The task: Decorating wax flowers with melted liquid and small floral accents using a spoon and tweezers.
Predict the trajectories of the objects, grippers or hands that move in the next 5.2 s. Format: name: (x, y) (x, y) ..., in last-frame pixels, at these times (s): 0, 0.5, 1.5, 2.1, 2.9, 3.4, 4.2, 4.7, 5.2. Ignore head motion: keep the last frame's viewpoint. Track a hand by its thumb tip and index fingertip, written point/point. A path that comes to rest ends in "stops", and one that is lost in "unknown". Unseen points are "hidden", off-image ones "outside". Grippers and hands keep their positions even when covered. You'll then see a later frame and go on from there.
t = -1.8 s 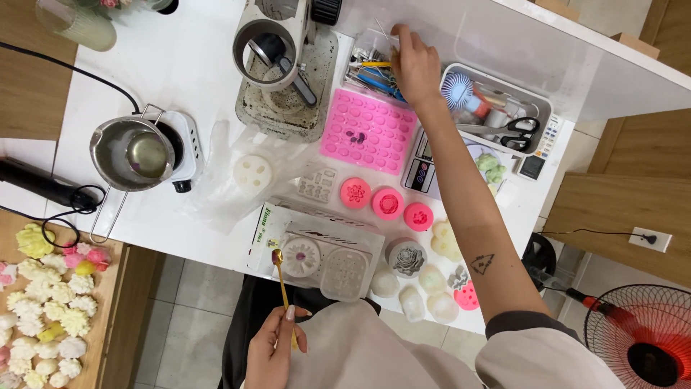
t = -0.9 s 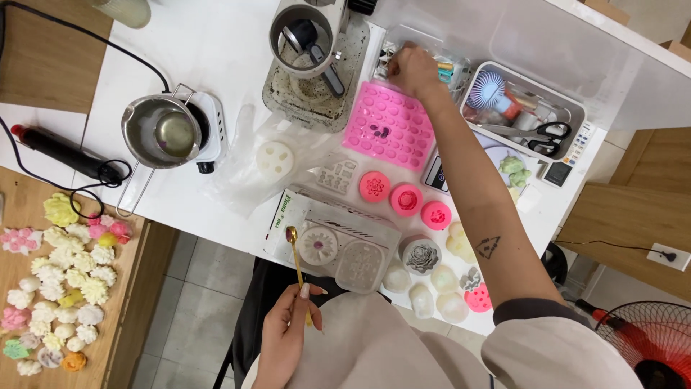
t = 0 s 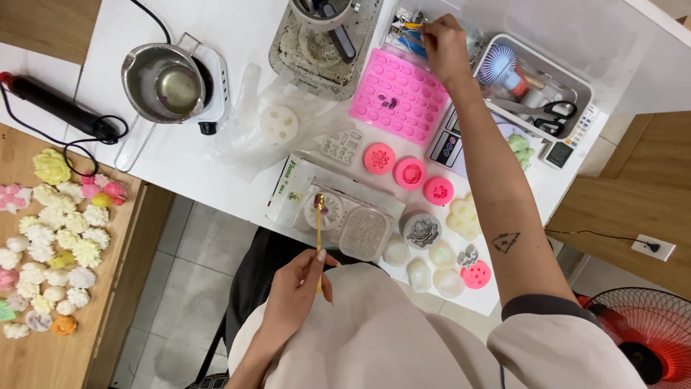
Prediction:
small gold spoon: (320, 240) (314, 255) (287, 255) (288, 258) (278, 242) (282, 243) stops
metal tweezers: hidden (478, 122) (362, 234) (360, 231) (371, 215) (370, 217) (367, 219) (368, 220) (374, 223)
left hand: (322, 256)/(333, 267) (312, 260)/(301, 283) (281, 259)/(259, 267) (283, 261)/(260, 272) (271, 250)/(255, 265) (276, 251)/(261, 266) stops
right hand: (425, 36)/(423, 27) (476, 127)/(489, 118) (352, 237)/(350, 227) (346, 234)/(347, 230) (358, 216)/(360, 211) (355, 219)/(358, 213) (353, 221)/(355, 215) (354, 220)/(358, 214) (359, 220)/(364, 216)

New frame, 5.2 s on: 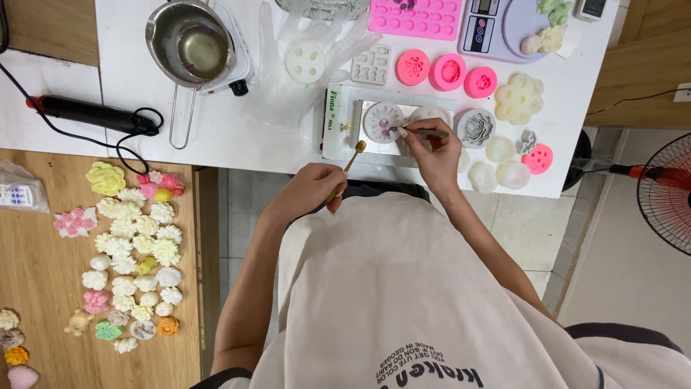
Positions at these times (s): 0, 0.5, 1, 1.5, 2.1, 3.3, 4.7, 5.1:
small gold spoon: (348, 166) (347, 166) (322, 145) (218, 133) (198, 114) (215, 89) (231, 57) (224, 50)
metal tweezers: (421, 131) (417, 132) (444, 113) (367, 48) (301, 33) (402, 19) hidden (432, 9)
left hand: (344, 177)/(333, 196) (344, 176)/(334, 196) (317, 157)/(316, 180) (200, 149)/(222, 170) (171, 129)/(198, 144) (209, 106)/(222, 101) (248, 155)/(263, 146) (278, 128)/(286, 141)
right hand: (405, 133)/(410, 128) (405, 135)/(410, 128) (423, 117)/(434, 108) (329, 59)/(332, 50) (238, 24)/(232, 36) (376, 14)/(364, 20) (231, 45)/(253, 53) (416, 9)/outside

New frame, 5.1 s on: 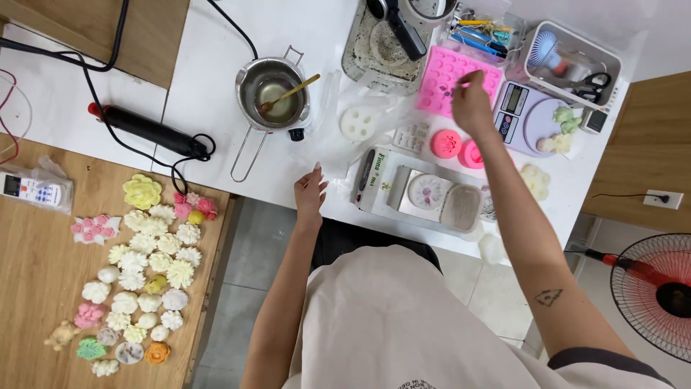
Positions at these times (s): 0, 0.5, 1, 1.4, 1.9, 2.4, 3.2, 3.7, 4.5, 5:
metal tweezers: (462, 84) (480, 79) (478, 93) stops
round white silicone mold with holes: (358, 123) (358, 123) (352, 126) (366, 110) (383, 45) (392, 51) stops
left hand: (319, 165)/(321, 177) (313, 168)/(316, 173) (324, 161)/(319, 170) (318, 166)/(323, 173) (305, 180)/(305, 186) (324, 173)/(330, 172) (345, 143)/(359, 131) (353, 88)/(365, 77) (241, 2)/outside (282, 180)/(296, 173)
right hand: (457, 86)/(465, 78) (462, 81)/(472, 62) (362, 143)/(347, 106) (373, 121)/(365, 93) (381, 65)/(389, 23) (341, 189)/(340, 166) (381, 175)/(383, 171) (386, 175)/(389, 172) (341, 182)/(345, 176) (331, 156)/(330, 139)

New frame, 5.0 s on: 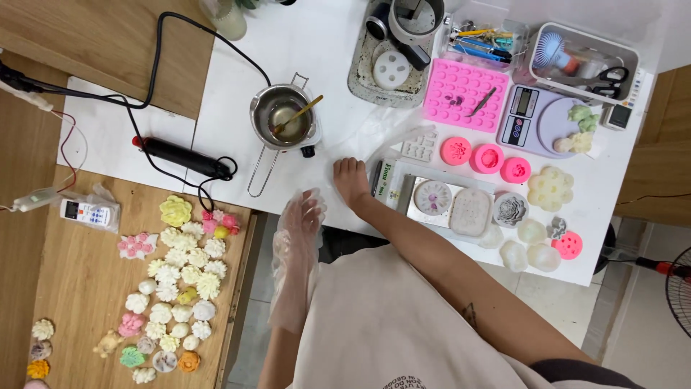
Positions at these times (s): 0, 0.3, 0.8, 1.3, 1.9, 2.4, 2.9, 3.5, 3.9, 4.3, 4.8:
small gold spoon: (298, 113) (298, 113) (298, 113) (298, 113) (298, 113) (298, 113) (298, 113) (298, 113) (298, 113) (298, 113) (288, 129)
left hand: (295, 200)/(308, 192) (331, 192)/(326, 160) (369, 180)/(363, 183) (388, 194)/(389, 192) (420, 215)/(426, 208) (418, 199)/(385, 154) (495, 184)/(477, 130) (474, 211)/(460, 126) (365, 108)/(326, 49) (186, 121)/(212, 47) (250, 175)/(211, 159)
right hand: (346, 176)/(343, 160) (355, 181)/(355, 180) (396, 182)/(404, 170) (404, 181)/(401, 154) (448, 142)/(423, 118) (544, 99)/(499, 47) (523, 93)/(468, 35) (603, 103)/(541, 12) (348, 153)/(340, 112) (272, 214)/(286, 183) (312, 114)/(329, 100)

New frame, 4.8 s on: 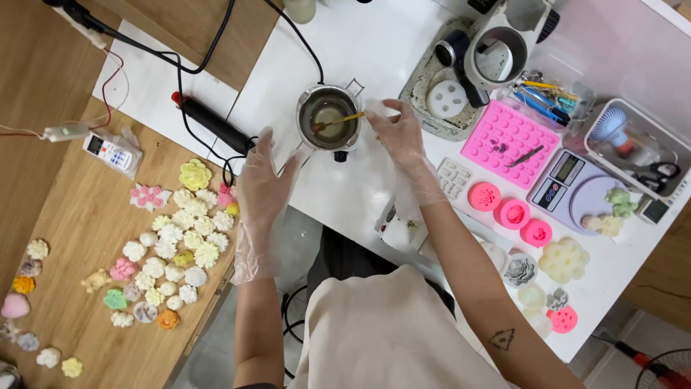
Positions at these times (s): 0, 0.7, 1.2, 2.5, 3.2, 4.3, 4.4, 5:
small gold spoon: (341, 120) (332, 108) (322, 99) (341, 112) (440, 161) (505, 249) (506, 249) (512, 254)
left hand: (297, 154)/(265, 127) (266, 157)/(249, 138) (268, 153)/(261, 133) (263, 150)/(256, 131) (312, 145)/(298, 105) (397, 190)/(401, 159) (396, 191)/(401, 159) (404, 193)/(410, 166)
right hand: (369, 113)/(388, 104) (363, 97)/(380, 85) (346, 88)/(345, 96) (379, 107)/(372, 112) (487, 164)/(473, 168) (540, 271)/(526, 268) (541, 270)/(525, 267) (514, 263)/(516, 267)

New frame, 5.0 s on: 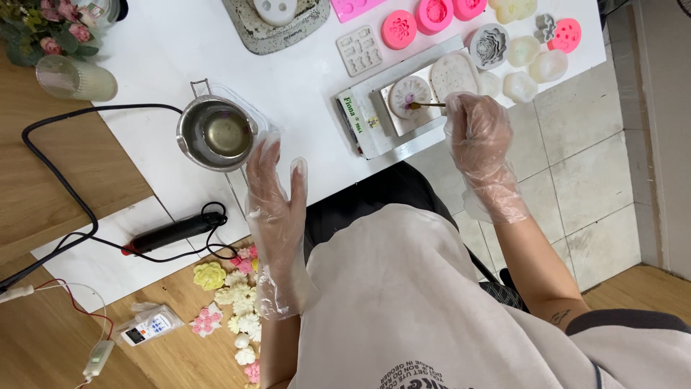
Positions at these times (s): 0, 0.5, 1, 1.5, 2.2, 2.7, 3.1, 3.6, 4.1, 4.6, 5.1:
small gold spoon: (434, 105) (438, 106) (433, 102) (427, 103) (426, 109) (424, 114) (427, 113) (218, 112) (164, 137) (179, 135) (189, 141)
left hand: (298, 164)/(276, 139) (307, 162)/(286, 135) (306, 164)/(285, 138) (307, 167)/(287, 141) (308, 169)/(290, 143) (305, 169)/(287, 144) (287, 176)/(266, 153) (215, 221)/(196, 206) (181, 239)/(158, 229) (179, 236)/(153, 228) (183, 235)/(160, 225)
right hand: (453, 101)/(457, 103) (455, 100)/(459, 102) (454, 90)/(456, 91) (437, 106)/(441, 102) (436, 108)/(440, 107) (436, 110)/(440, 111) (443, 111)/(445, 113) (233, 81)/(238, 86) (156, 122)/(158, 118) (159, 109)/(177, 113) (168, 107)/(189, 115)

